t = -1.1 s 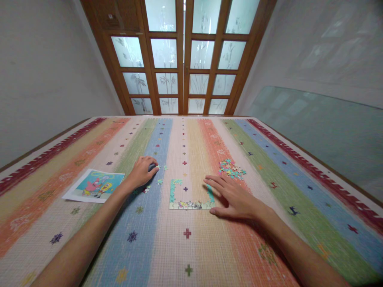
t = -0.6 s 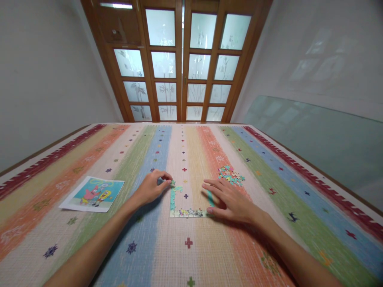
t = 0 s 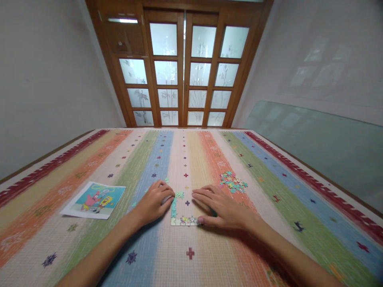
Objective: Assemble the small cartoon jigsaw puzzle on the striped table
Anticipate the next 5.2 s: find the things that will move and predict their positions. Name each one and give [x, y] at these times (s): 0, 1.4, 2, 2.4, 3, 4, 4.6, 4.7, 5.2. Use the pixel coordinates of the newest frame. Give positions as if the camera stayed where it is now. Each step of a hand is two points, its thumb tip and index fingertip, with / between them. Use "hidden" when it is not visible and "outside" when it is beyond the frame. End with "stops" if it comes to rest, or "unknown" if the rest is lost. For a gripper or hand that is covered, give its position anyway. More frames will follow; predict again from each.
left hand: [173, 197]/[176, 198] [177, 206]/[183, 202] stops
right hand: [197, 223]/[190, 198] [187, 221]/[184, 198] [187, 221]/[182, 200] [187, 221]/[183, 201] [186, 220]/[182, 202] [187, 221]/[184, 202] stops

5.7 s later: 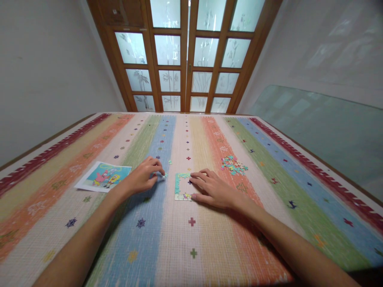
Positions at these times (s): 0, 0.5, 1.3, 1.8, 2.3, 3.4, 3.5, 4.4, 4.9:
pale turquoise patterned puzzle piece: hidden [153, 183] [173, 181] [189, 184] [194, 177] [191, 175] stops
left hand: [154, 176]/[162, 178] [152, 185]/[154, 181] [175, 180]/[173, 182] [188, 184]/[187, 184] [183, 178]/[185, 175] [186, 188]/[189, 180] [186, 188]/[189, 181] [168, 186]/[172, 174] [165, 178]/[165, 178]
right hand: [192, 197]/[187, 185] [193, 194]/[188, 184] [192, 189]/[188, 184] [192, 189]/[186, 182] [194, 182]/[192, 178] [193, 184]/[192, 182] [192, 185]/[192, 182] [193, 189]/[190, 180] [196, 184]/[191, 174]

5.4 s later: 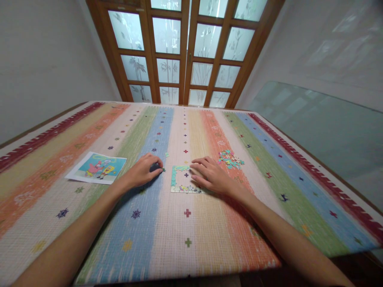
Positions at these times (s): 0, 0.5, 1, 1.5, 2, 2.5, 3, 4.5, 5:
turquoise puzzle edge piece: [164, 170] [180, 172] [186, 174] [197, 170] [194, 168] stops
left hand: [161, 170]/[161, 169] [177, 174]/[178, 174] [184, 177]/[184, 176] [180, 173]/[182, 172] [180, 179]/[184, 178] [180, 180]/[184, 178] [180, 180]/[185, 177] [152, 161]/[151, 163] [165, 160]/[169, 153]
right hand: [193, 177]/[188, 170] [188, 180]/[184, 177] [191, 178]/[189, 178] [197, 170]/[196, 173] [196, 168]/[196, 171] [198, 169]/[195, 171] [195, 172]/[190, 174] [212, 163]/[204, 166] [213, 162]/[206, 164]

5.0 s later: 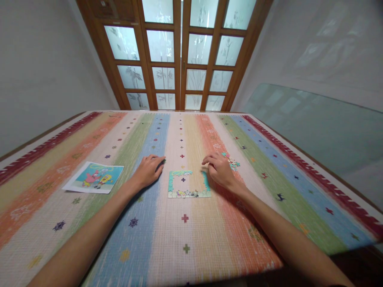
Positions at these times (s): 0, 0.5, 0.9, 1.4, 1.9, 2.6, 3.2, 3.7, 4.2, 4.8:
light green puzzle edge piece: [164, 160] [164, 162] [165, 166] [167, 168] [180, 173] [192, 170] [194, 172] [193, 172] [193, 173] hidden
left hand: [162, 166]/[166, 159] [163, 170]/[167, 162] [164, 170]/[167, 167] [165, 170]/[166, 169] [179, 175]/[178, 171] [174, 176]/[178, 172] [173, 181]/[178, 178] stops
right hand: [209, 165]/[203, 168] [206, 167]/[200, 171] [205, 167]/[200, 172] [202, 168]/[198, 173] [187, 183]/[183, 176] [193, 176]/[190, 172] [194, 176]/[194, 174] [194, 176]/[191, 176] stops

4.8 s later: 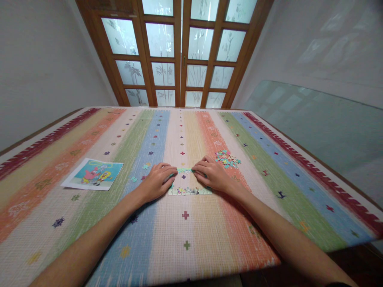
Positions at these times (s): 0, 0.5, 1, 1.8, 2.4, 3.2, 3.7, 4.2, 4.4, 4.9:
turquoise and yellow puzzle piece: [146, 167] [146, 167] [146, 167] [179, 173] [186, 177] [198, 170] [197, 171] [197, 171] [197, 171] hidden
turquoise puzzle piece: [134, 179] [134, 179] [134, 179] [134, 179] [134, 179] [135, 176] [135, 175] [144, 172] [148, 171] [162, 172]
left hand: [174, 178]/[179, 175] [149, 171]/[153, 162] [145, 168]/[145, 167] [176, 175]/[177, 174] [172, 173]/[177, 172] [145, 178]/[137, 177] [139, 180]/[134, 178] [147, 175]/[141, 176] [149, 173]/[144, 174] [162, 170]/[161, 170]
right hand: [196, 173]/[191, 175] [195, 173]/[190, 173] [200, 167]/[195, 167] [183, 184]/[182, 177] [186, 183]/[186, 179] [200, 173]/[200, 172] [199, 172]/[197, 174] stops

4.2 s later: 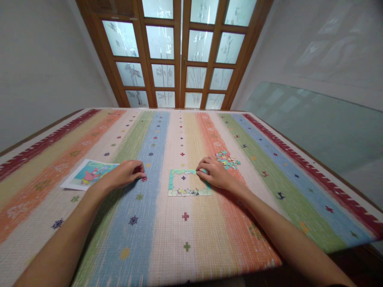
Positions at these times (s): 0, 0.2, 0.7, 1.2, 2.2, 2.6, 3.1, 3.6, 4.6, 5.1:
turquoise puzzle piece: [144, 173] [148, 172] [162, 172] [182, 178] [183, 179] [184, 180] [200, 169] stops
left hand: [147, 176]/[141, 177] [149, 174]/[144, 175] [163, 171]/[161, 171] [182, 178]/[178, 175] [183, 181]/[177, 172] [182, 180]/[178, 172] [173, 181]/[176, 171] [175, 185]/[178, 174] stops
right hand: [198, 172]/[197, 175] [198, 172]/[197, 175] [197, 173]/[196, 174] [184, 184]/[181, 178] [186, 186]/[185, 182] [186, 187]/[182, 180] [201, 173]/[201, 171] stops

